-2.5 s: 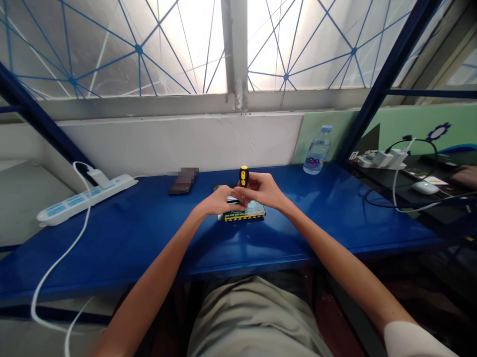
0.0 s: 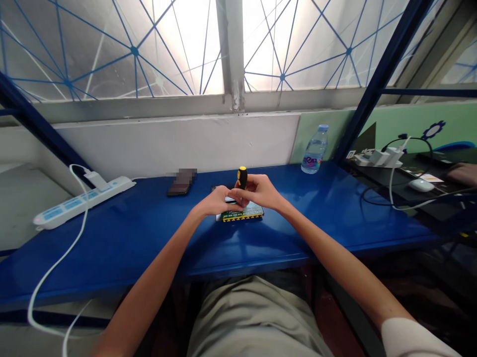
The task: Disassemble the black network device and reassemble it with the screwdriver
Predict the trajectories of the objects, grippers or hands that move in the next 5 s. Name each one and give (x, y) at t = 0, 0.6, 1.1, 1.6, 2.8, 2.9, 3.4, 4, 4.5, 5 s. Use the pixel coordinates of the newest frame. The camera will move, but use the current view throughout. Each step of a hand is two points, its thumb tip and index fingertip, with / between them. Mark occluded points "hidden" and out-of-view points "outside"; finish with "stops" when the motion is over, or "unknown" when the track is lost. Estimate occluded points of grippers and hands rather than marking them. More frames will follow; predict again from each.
black and yellow screwdriver: (242, 181) (242, 181) (242, 182) (242, 182) (242, 182) (242, 182) (244, 177) (274, 153) (283, 151) (235, 162)
left hand: (243, 210)/(243, 208) (244, 210)/(244, 208) (244, 210)/(243, 208) (245, 210)/(242, 208) (245, 210)/(244, 208) (244, 210)/(244, 209) (244, 206)/(244, 204) (252, 199)/(250, 200) (259, 192)/(260, 189) (232, 197)/(234, 192)
right hand: (232, 195)/(238, 192) (232, 196)/(237, 191) (231, 196)/(237, 191) (232, 195)/(237, 194) (231, 196)/(236, 196) (231, 196)/(237, 196) (234, 188)/(239, 192) (260, 157)/(264, 166) (273, 155)/(276, 162) (222, 170)/(233, 179)

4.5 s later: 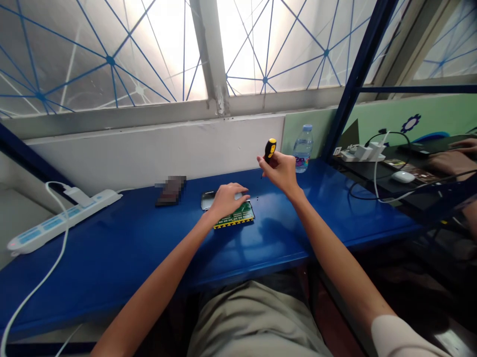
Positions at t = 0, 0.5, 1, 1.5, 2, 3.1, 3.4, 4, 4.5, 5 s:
black and yellow screwdriver: (268, 155) (221, 169) (215, 182) stops
left hand: (249, 197)/(250, 193) (221, 205)/(224, 199) (220, 208)/(220, 207) stops
right hand: (259, 159)/(263, 166) (208, 178)/(220, 186) (204, 189)/(219, 195) (203, 192)/(219, 196) (203, 192)/(218, 196) (205, 192)/(217, 195) (206, 192)/(221, 194) (207, 191)/(214, 192) (207, 190)/(218, 194) (206, 190)/(220, 194)

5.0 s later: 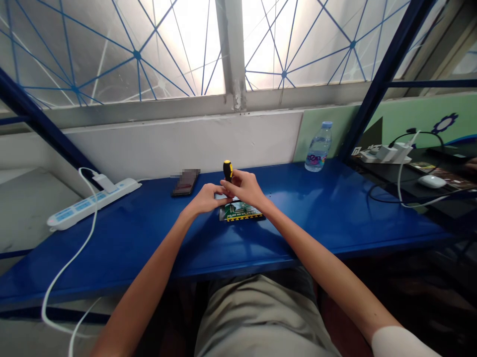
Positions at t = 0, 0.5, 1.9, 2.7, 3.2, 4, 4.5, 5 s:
black and yellow screwdriver: (228, 176) (228, 176) (228, 177) (231, 173) (239, 164) (284, 184) (277, 186) (277, 191)
left hand: (233, 201)/(233, 199) (232, 199)/(232, 199) (234, 202)/(232, 201) (233, 200)/(232, 200) (232, 199)/(232, 198) (272, 192)/(278, 192) (241, 194)/(241, 195) (239, 222)/(238, 206)
right hand: (222, 182)/(235, 186) (221, 183)/(231, 188) (221, 183)/(234, 188) (223, 180)/(228, 182) (230, 169)/(235, 173) (278, 188)/(280, 185) (271, 186)/(275, 179) (271, 168)/(275, 163)

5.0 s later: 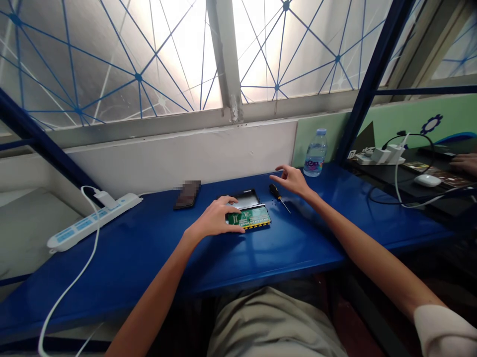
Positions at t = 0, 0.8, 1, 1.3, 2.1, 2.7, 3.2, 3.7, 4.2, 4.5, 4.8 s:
green circuit board with yellow ports: (248, 218) (248, 209) (244, 202) (243, 201) (244, 194) stops
left hand: (244, 232)/(242, 215) (245, 218)/(243, 202) (240, 212)/(238, 196) (239, 211)/(237, 195) (229, 203)/(228, 185) (232, 207)/(226, 189) (232, 204)/(227, 185) (232, 202)/(225, 180) (231, 202)/(225, 181) (233, 203)/(226, 182) (233, 201)/(227, 187)
right hand: (271, 175)/(275, 170) (261, 194)/(266, 186) (258, 211)/(257, 188) (255, 208)/(256, 190) (254, 204)/(258, 184) (256, 197)/(257, 177) (255, 197)/(257, 177) (254, 197)/(258, 176) (256, 196)/(258, 176) (257, 196)/(256, 178) (255, 195)/(255, 179)

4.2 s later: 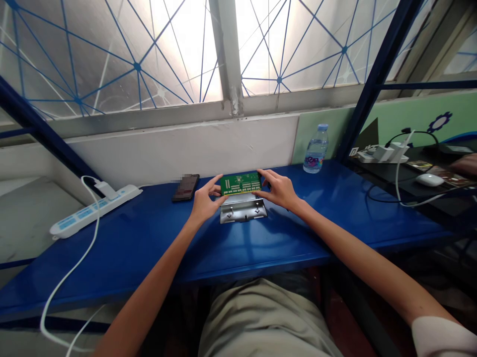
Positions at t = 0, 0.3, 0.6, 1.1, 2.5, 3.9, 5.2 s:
left hand: (228, 196)/(223, 175) (229, 197)/(224, 176) (230, 195)/(225, 181) (228, 189)/(227, 190) (225, 185)/(214, 203) (227, 186)/(226, 191) (231, 195)/(222, 172)
right hand: (253, 190)/(256, 171) (254, 191)/(254, 173) (252, 190)/(253, 174) (254, 183)/(257, 184) (256, 182)/(264, 193) (256, 185)/(259, 190) (256, 194)/(254, 176)

